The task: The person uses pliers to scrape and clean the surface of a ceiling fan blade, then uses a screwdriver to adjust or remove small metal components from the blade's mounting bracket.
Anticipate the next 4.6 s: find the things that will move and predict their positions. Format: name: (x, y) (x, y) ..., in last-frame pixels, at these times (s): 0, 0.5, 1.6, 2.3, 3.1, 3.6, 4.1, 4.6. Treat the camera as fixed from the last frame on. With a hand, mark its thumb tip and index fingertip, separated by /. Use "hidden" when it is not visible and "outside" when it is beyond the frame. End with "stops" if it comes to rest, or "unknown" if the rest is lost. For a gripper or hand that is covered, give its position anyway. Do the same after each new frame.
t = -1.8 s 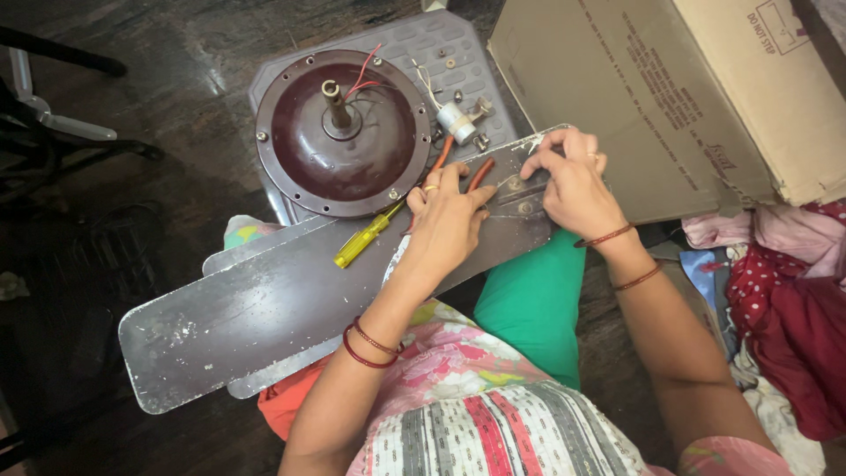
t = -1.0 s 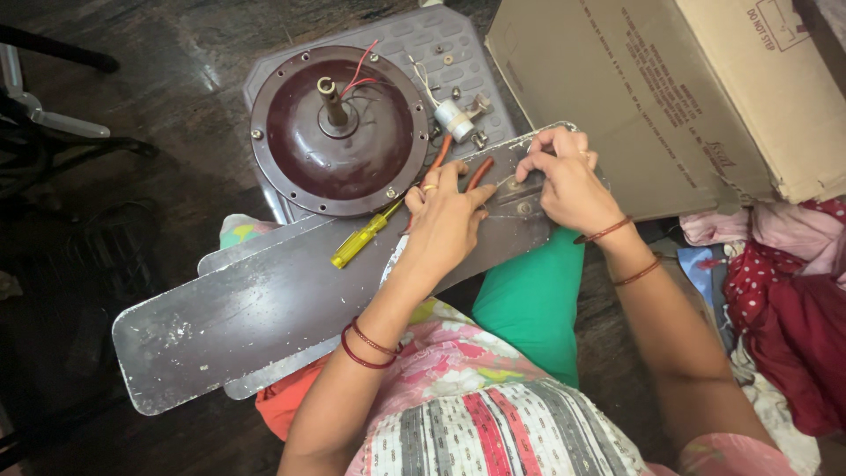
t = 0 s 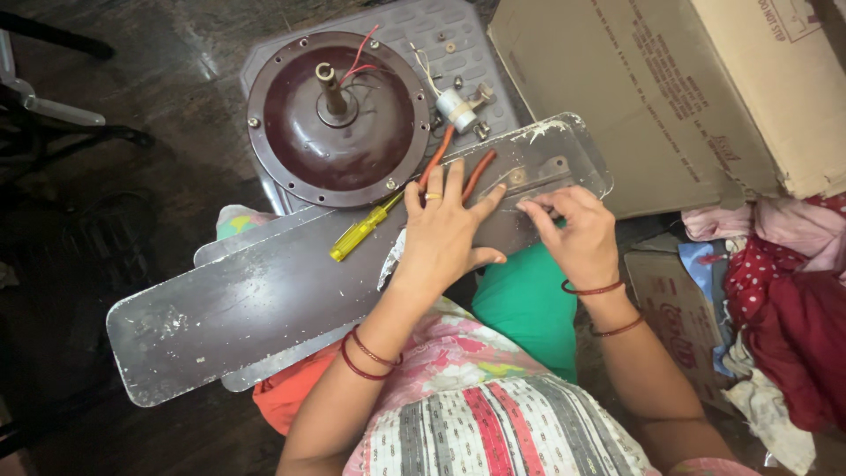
left hand: (499, 262)/(501, 186) (469, 246)/(456, 174) (490, 261)/(467, 195) stops
right hand: (525, 206)/(536, 201) (522, 196)/(528, 189) (481, 201)/(477, 191) (484, 207)/(485, 190) (490, 208)/(489, 187) (489, 206)/(487, 185) (491, 205)/(489, 191) (490, 206)/(487, 193)

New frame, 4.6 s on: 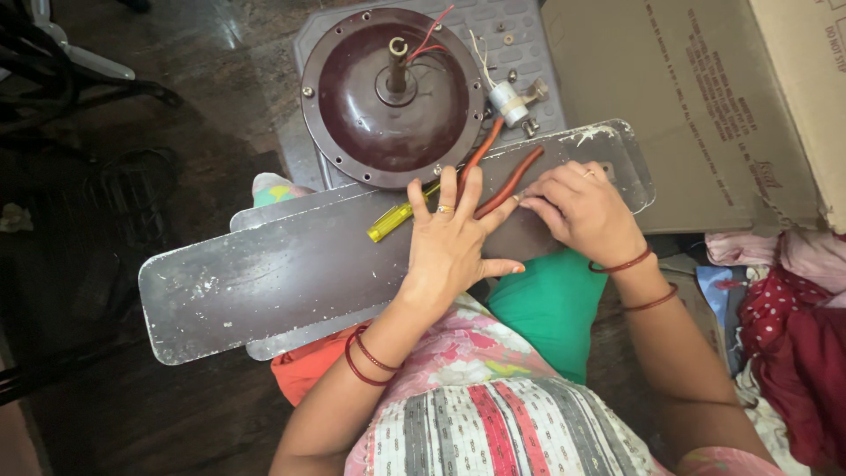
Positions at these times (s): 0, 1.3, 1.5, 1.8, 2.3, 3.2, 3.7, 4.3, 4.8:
left hand: (519, 268)/(509, 197) (508, 280)/(516, 199) stops

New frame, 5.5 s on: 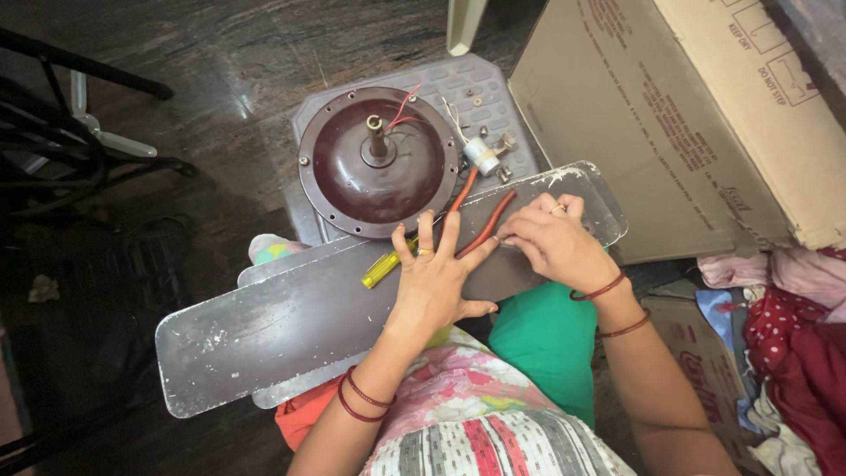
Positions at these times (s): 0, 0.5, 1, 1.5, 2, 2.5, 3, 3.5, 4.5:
orange-handled pliers: (465, 226) (465, 226) (465, 226) (465, 226) (465, 226) (465, 226) (465, 226) (465, 226) (458, 246)
left hand: (491, 313)/(494, 241) (493, 313)/(495, 241) (492, 312)/(495, 241) (493, 311)/(496, 238) (493, 312)/(494, 239) (494, 311)/(496, 237) (493, 312)/(497, 237) (494, 311)/(496, 237) (457, 294)/(434, 265)
right hand: (511, 244)/(508, 238) (509, 243)/(507, 236) (507, 245)/(510, 237) (517, 242)/(516, 233) (516, 245)/(512, 234) (522, 242)/(515, 233) (521, 240)/(512, 230) (523, 243)/(508, 235) (580, 285)/(552, 272)

